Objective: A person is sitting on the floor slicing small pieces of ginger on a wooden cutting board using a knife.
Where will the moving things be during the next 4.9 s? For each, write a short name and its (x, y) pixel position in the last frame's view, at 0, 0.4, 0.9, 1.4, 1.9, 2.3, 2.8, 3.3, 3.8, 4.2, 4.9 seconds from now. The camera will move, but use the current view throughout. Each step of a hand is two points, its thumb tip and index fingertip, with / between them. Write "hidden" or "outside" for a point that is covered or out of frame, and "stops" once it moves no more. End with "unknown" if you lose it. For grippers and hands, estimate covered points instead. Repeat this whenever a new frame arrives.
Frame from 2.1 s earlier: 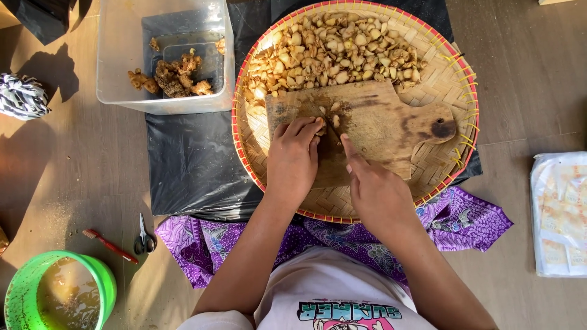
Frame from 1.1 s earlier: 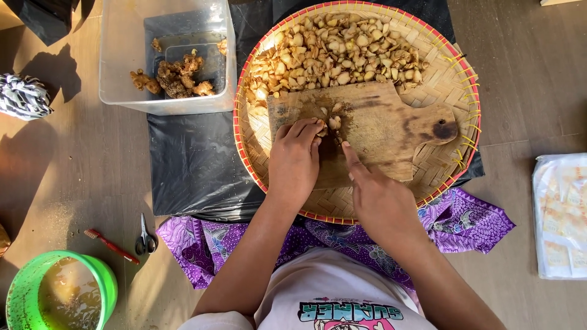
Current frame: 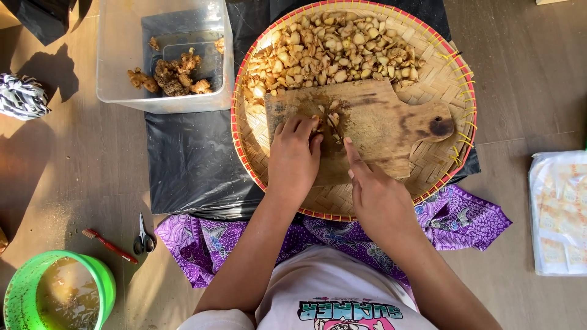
small knife with black handle: (341, 137) (329, 128) (340, 138) (325, 125) (328, 127) (331, 131) (336, 135) (337, 142) (334, 139) (331, 134) (340, 137)
right hand: (355, 174)/(345, 143) (340, 167)/(331, 136) (353, 175)/(344, 146) (336, 165)/(328, 135) (341, 167)/(333, 139) (345, 178)/(336, 140) (351, 178)/(341, 145) (351, 184)/(343, 152) (344, 185)/(335, 157) (340, 174)/(332, 144) (355, 177)/(343, 141)

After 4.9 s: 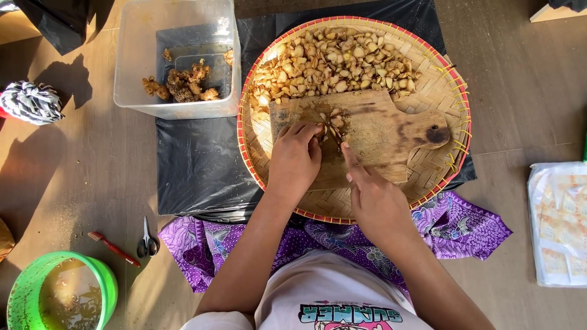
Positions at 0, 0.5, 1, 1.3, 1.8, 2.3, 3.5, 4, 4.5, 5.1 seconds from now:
small knife with black handle: (339, 142) (325, 124) (341, 139) (338, 137) (326, 126) (329, 130) (328, 131) (331, 138) stops
right hand: (354, 180)/(342, 146) (337, 162)/(327, 146) (357, 173)/(347, 149) (353, 174)/(342, 141) (338, 164)/(329, 139) (342, 167)/(332, 141) (342, 168)/(331, 142) (344, 179)/(336, 148) stops

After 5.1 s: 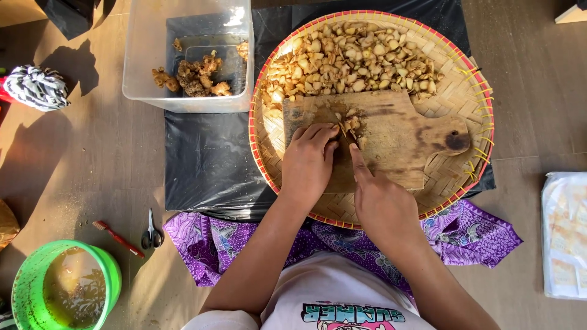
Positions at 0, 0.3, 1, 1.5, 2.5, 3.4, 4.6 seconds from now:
small knife with black handle: (349, 142) (349, 136) (354, 146) (347, 139) (357, 151) (341, 126) (341, 128)
right hand: (363, 184)/(353, 151) (360, 174)/(351, 149) (367, 183)/(357, 151) (358, 183)/(350, 150) (370, 188)/(363, 159) (352, 165)/(345, 137) (355, 167)/(344, 134)

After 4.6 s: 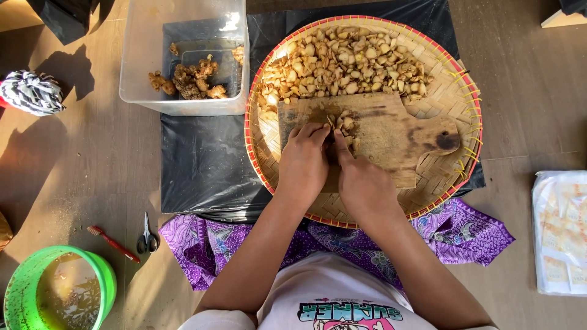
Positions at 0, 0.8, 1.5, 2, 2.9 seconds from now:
small knife with black handle: (335, 130) (349, 152) (361, 139) (360, 144) (379, 169)
left hand: (321, 143)/(330, 129) (320, 151)/(321, 136) (334, 154)/(347, 132) (338, 150)/(343, 132) (334, 142)/(329, 137)
right hand: (349, 169)/(339, 136) (366, 186)/(355, 163) (382, 176)/(364, 148) (383, 178)/(365, 153) (398, 180)/(379, 163)

